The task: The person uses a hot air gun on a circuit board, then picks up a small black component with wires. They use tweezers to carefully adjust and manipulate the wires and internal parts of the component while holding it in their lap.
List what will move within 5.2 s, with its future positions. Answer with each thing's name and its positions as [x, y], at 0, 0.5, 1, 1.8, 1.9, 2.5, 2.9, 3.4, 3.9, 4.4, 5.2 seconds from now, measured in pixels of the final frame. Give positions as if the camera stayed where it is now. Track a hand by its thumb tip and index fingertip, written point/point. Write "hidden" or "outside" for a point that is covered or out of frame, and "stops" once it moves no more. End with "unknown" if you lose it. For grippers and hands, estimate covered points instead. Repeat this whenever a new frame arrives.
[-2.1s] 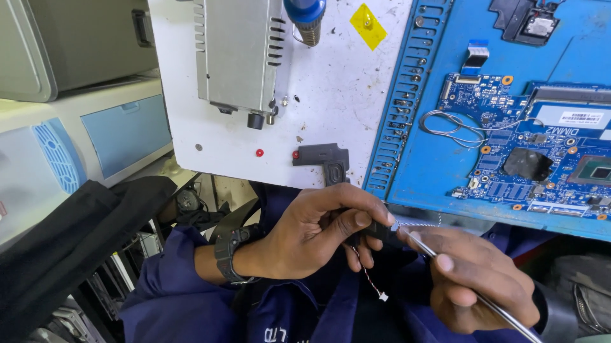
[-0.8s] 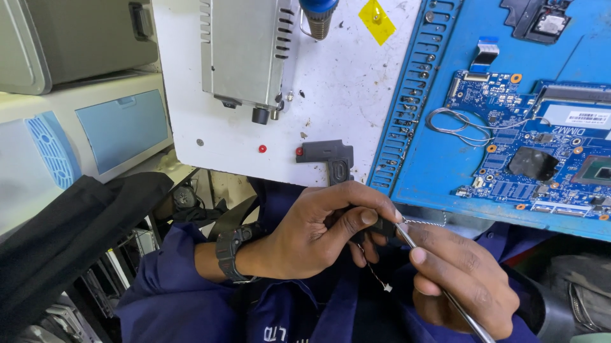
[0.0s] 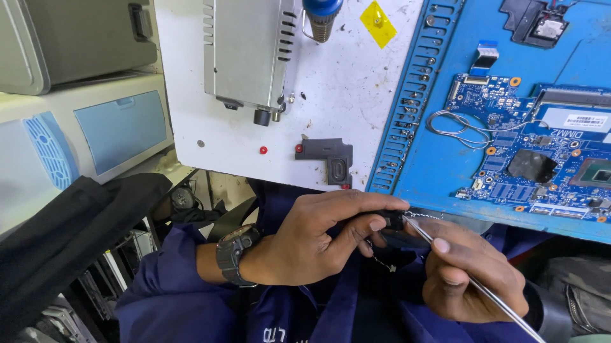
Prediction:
small black speaker module with wires: [390, 220] [392, 219] [394, 222] [394, 227] [394, 227] [396, 231] [394, 236] [396, 239] [393, 250] [390, 241] [371, 242]
long metal tweezers: [471, 279] [481, 278] [484, 278] [505, 270] [503, 268] [503, 255] [500, 261] [502, 272] [499, 264] [486, 306] [477, 307]
left hand: [381, 219]/[403, 203] [383, 220]/[406, 202] [384, 220]/[409, 205] [385, 222]/[408, 210] [385, 222]/[408, 211] [384, 226]/[407, 215] [369, 222]/[403, 221] [376, 226]/[406, 223] [370, 231]/[403, 238] [385, 248]/[403, 232] [381, 263]/[388, 236]
right hand: [451, 267]/[440, 236] [460, 266]/[449, 233] [465, 269]/[452, 238] [470, 259]/[449, 236] [467, 259]/[447, 237] [474, 254]/[447, 233] [475, 260]/[445, 240] [478, 268]/[448, 246] [471, 268]/[445, 254] [457, 302]/[438, 277] [471, 318]/[442, 283]

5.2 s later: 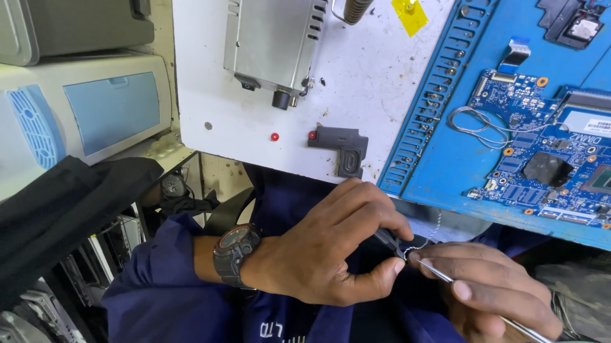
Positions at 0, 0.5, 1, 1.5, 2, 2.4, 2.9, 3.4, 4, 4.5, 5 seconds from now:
small black speaker module with wires: [388, 240] [401, 239] [400, 237] [395, 239] [397, 234] [395, 235] [385, 220] [384, 221] [383, 226] [384, 228] [386, 234]
long metal tweezers: [492, 310] [479, 300] [477, 299] [499, 283] [486, 300] [509, 267] [477, 297] [486, 296] [496, 289] [500, 270] [485, 305]
left hand: [397, 262]/[405, 235] [404, 239]/[404, 224] [396, 236]/[400, 226] [390, 234]/[395, 233] [395, 237]/[400, 228] [393, 237]/[398, 230] [398, 232]/[407, 220] [397, 233]/[408, 223] [388, 232]/[399, 228] [386, 233]/[398, 230] [383, 238]/[397, 231]
right hand: [487, 320]/[455, 285] [480, 315]/[447, 275] [461, 305]/[441, 269] [471, 280]/[441, 263] [461, 294]/[441, 267] [494, 271]/[456, 258] [462, 297]/[450, 265] [462, 282]/[443, 253] [450, 278]/[429, 257] [454, 265]/[432, 250] [437, 283]/[421, 259]

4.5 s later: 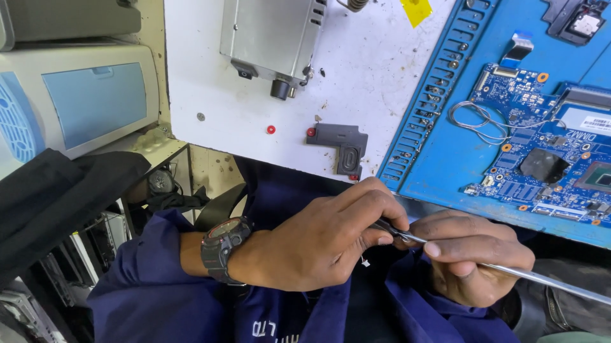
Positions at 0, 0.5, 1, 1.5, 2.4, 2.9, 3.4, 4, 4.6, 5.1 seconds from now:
small black speaker module with wires: [385, 226] [387, 232] [399, 248] [400, 245] [390, 231] [394, 236] [387, 222] [394, 224] [394, 229] [393, 211]
long metal tweezers: [498, 268] [484, 302] [506, 269] [509, 268] [506, 270] [506, 249] [506, 294] [512, 280] [511, 287] [501, 298]
left hand: [388, 231]/[400, 228] [383, 236]/[398, 229] [387, 246]/[407, 240] [385, 245]/[408, 238] [371, 230]/[403, 227] [387, 235]/[407, 230] [401, 233]/[404, 217] [404, 236]/[411, 221] [400, 237]/[407, 228] [412, 233]/[393, 219]
right hand: [454, 263]/[431, 248] [437, 280]/[420, 257] [461, 268]/[432, 257] [462, 264]/[434, 253] [451, 257]/[427, 247] [454, 246]/[429, 242] [455, 273]/[432, 256] [460, 270]/[436, 253] [452, 272]/[432, 256] [473, 286]/[436, 255]

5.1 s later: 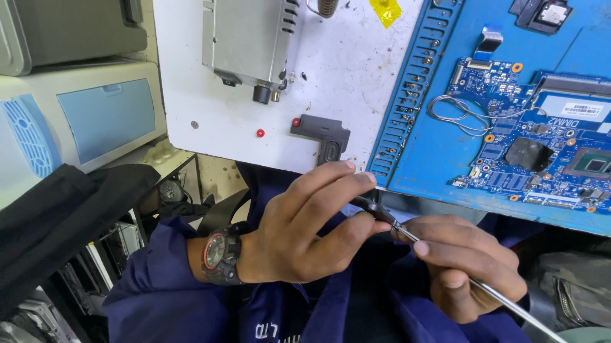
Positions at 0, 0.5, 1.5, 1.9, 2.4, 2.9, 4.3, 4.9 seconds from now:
small black speaker module with wires: [368, 205] [367, 204] [359, 213] [363, 220] [359, 211] [358, 206] [363, 216] [367, 212]
long metal tweezers: [480, 285] [442, 293] [471, 221] [499, 310] [432, 297] [421, 292] [465, 292] [466, 291]
left hand: [387, 224]/[369, 212] [376, 229]/[363, 216] [355, 235]/[340, 241] [368, 251]/[332, 251] [367, 243]/[337, 238] [363, 225]/[344, 227] [369, 215]/[384, 219] [371, 214]/[383, 211]
right hand: [452, 274]/[419, 247] [412, 281]/[393, 249] [451, 245]/[526, 216] [495, 334]/[489, 307] [412, 285]/[396, 265] [395, 266]/[384, 252] [422, 265]/[400, 248] [419, 259]/[399, 242]

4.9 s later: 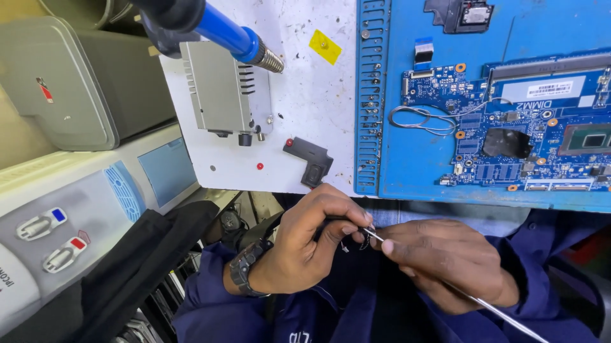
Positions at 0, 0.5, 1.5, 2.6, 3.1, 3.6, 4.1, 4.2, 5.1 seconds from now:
small black speaker module with wires: [346, 221] [342, 215] [354, 226] [354, 221] [358, 222] [358, 219] [360, 220] [360, 221] [361, 231]
long metal tweezers: [455, 289] [449, 280] [393, 227] [384, 227] [382, 224] [383, 225] [387, 222] [386, 223] [387, 229]
left hand: [347, 222]/[363, 218] [344, 216]/[362, 211] [346, 227]/[354, 205] [341, 217]/[361, 202] [346, 219]/[364, 206] [346, 213]/[364, 201] [343, 217]/[367, 200] [349, 220]/[371, 204] [351, 224]/[375, 220]
right hand: [407, 261]/[386, 246] [403, 254]/[382, 239] [399, 245]/[388, 215] [392, 240]/[383, 225] [391, 234]/[385, 225] [399, 224]/[393, 223] [399, 228]/[392, 223] [399, 230]/[393, 225] [408, 227]/[400, 225]

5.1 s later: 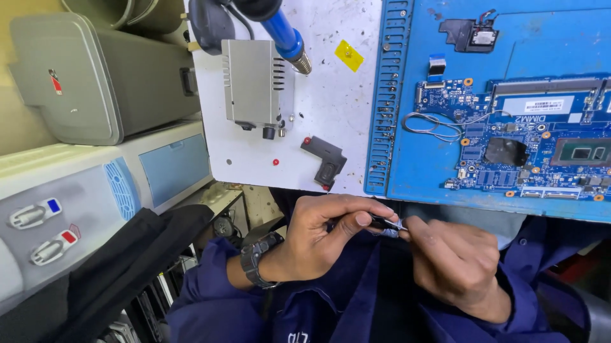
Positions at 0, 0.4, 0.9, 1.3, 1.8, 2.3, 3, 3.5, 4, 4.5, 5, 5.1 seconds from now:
small black speaker module with wires: [378, 222] [382, 221] [374, 222] [376, 219] [367, 216] [371, 218] [376, 215] [378, 215] [375, 254] [371, 235] [375, 238] [374, 241]
long metal tweezers: [397, 227] [403, 224] [392, 222] [395, 223] [388, 216] [394, 217] [402, 220] [398, 219] hidden hidden hidden hidden
left hand: [370, 214]/[391, 213] [372, 214]/[390, 205] [367, 217]/[385, 208] [370, 221]/[388, 201] [362, 206]/[384, 202] [364, 215]/[382, 197] [375, 217]/[386, 204] [364, 217]/[389, 205] [367, 273]/[386, 247] [371, 262]/[387, 226] [377, 262]/[393, 218] [375, 265]/[395, 223]
right hand: [417, 225]/[410, 224] [406, 229]/[400, 226] [411, 231]/[398, 218] [413, 230]/[397, 213] [428, 224]/[393, 206] [410, 224]/[399, 206] [411, 230]/[405, 217] [402, 226]/[401, 220] [400, 254]/[396, 265] [393, 244]/[391, 255] [392, 247]/[391, 267] [392, 248]/[393, 269]

